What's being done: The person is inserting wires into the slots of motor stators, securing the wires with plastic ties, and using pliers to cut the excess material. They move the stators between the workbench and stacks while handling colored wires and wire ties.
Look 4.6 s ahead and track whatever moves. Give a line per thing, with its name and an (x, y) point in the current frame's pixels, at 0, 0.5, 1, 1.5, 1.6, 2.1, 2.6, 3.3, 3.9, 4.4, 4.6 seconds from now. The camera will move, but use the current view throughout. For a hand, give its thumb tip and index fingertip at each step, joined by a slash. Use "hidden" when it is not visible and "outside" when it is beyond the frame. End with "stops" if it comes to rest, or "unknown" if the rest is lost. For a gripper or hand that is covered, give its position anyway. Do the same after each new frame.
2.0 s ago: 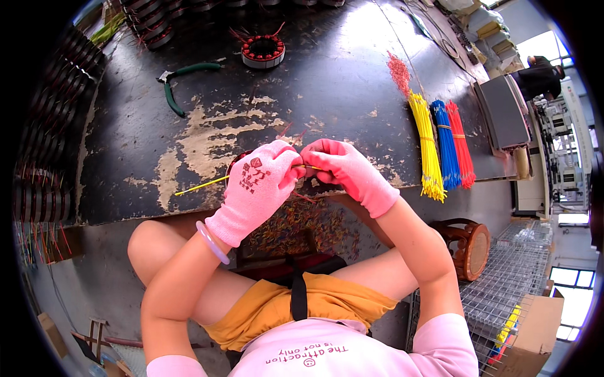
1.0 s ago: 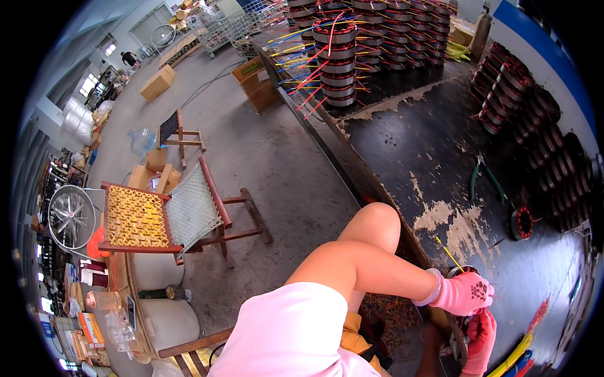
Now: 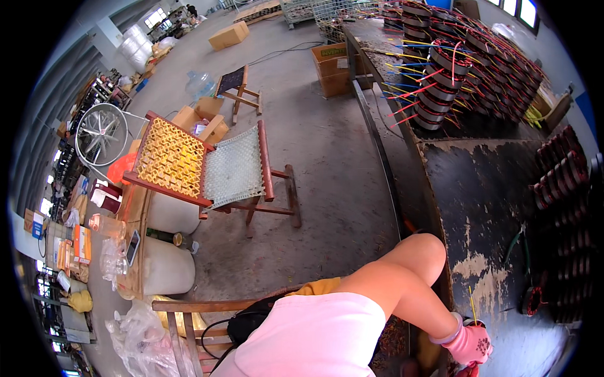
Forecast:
motor stator with red windings: (474, 329) (466, 338) (473, 327) (472, 329) (472, 328) (473, 329) (471, 328) (464, 341) (459, 334) (492, 355) (492, 355)
yellow lead wire: (474, 313) (467, 316) (455, 306) (448, 294) (449, 294) (451, 295) (449, 295) (446, 304) stops
blue lead wire: hidden hidden hidden hidden hidden hidden hidden hidden hidden (492, 343) (487, 321)
left hand: (466, 366)/(470, 358) (463, 364)/(466, 357) (466, 358)/(471, 355) (464, 351)/(467, 352) (464, 351)/(468, 352) (464, 352)/(468, 352) (464, 350)/(468, 352) (475, 340)/(479, 340) (475, 333)/(480, 331) (480, 369)/(485, 376) (486, 344)/(499, 350)
right hand: (474, 368)/(467, 367) (469, 367)/(467, 365) (468, 366)/(465, 363) (452, 368)/(465, 370) (460, 361)/(472, 362) (462, 361)/(465, 363) (458, 362)/(460, 368) (464, 357)/(461, 356) outside outside (474, 364)/(473, 360)

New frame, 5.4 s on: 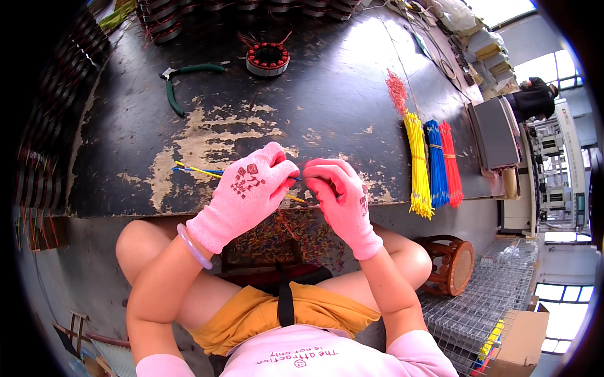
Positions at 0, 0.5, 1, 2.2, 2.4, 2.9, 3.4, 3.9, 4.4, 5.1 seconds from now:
blue lead wire: (236, 175) (242, 180) (241, 179) (240, 179) (241, 180) (244, 179) (258, 185) (252, 181) stops
left hand: (286, 182)/(290, 173) (295, 188)/(294, 178) (297, 188)/(295, 179) (294, 188)/(294, 183) (294, 189)/(294, 182) (295, 189)/(296, 183) (298, 197)/(299, 191) (292, 192)/(292, 186) stops
right hand: (310, 183)/(308, 174) (308, 175)/(305, 171) (309, 190)/(305, 169) (312, 184)/(306, 191) (307, 188)/(310, 180) (309, 186)/(305, 193) (335, 198)/(335, 198) (316, 202)/(327, 189) (313, 184)/(323, 177) (308, 199)/(311, 188)

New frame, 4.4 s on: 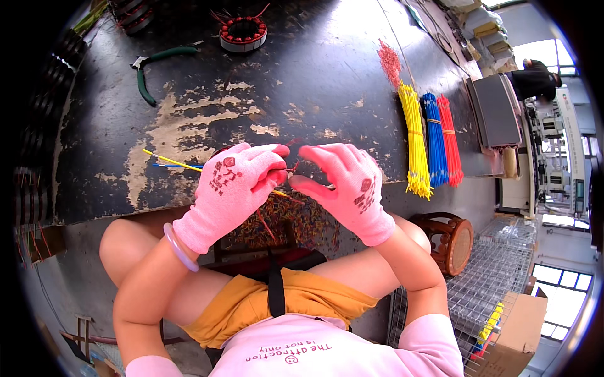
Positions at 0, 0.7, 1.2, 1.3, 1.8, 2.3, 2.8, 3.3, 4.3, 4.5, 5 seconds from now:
motor stator with red windings: (234, 172) (236, 174) (249, 162) (251, 160) (256, 156) (243, 172) (238, 175) (234, 173) (234, 172) stops
blue lead wire: (221, 169) (221, 169) (214, 162) (227, 152) (239, 143) (213, 177) (215, 164) stops
left hand: (275, 175)/(276, 170) (277, 174)/(276, 170) (282, 169)/(280, 160) (293, 164)/(285, 157) (303, 166)/(295, 159) (256, 152)/(265, 128) (244, 152)/(256, 130) (240, 148)/(253, 127) stops
right hand: (296, 166)/(307, 157) (293, 181)/(297, 169) (293, 172)/(288, 156) (302, 163)/(300, 152) (318, 158)/(314, 146) (296, 170)/(280, 159) (457, 183)/(462, 181) (453, 167)/(455, 168) (461, 161)/(462, 160) stops

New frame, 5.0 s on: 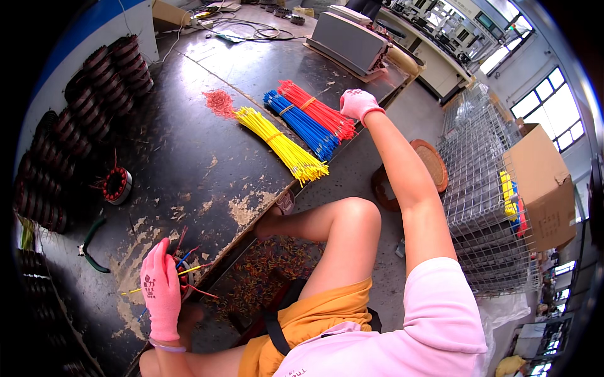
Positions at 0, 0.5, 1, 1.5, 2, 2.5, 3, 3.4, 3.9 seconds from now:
red lead wire: (326, 107) (347, 108) (142, 291) (164, 292) (159, 294) (166, 291) stops
left hand: (167, 260)/(164, 242) (166, 258)/(153, 237) (150, 269)/(142, 256) (178, 257)/(171, 251) (182, 259)/(178, 253) (192, 257)/(188, 252) stops
right hand: (346, 110)/(343, 108) (382, 133)/(382, 133) (199, 240)/(203, 235) (192, 252)/(190, 247) (192, 247)/(187, 242) (192, 240)/(193, 242) (204, 251)/(201, 244) (198, 249)/(195, 240) (202, 257)/(199, 249)

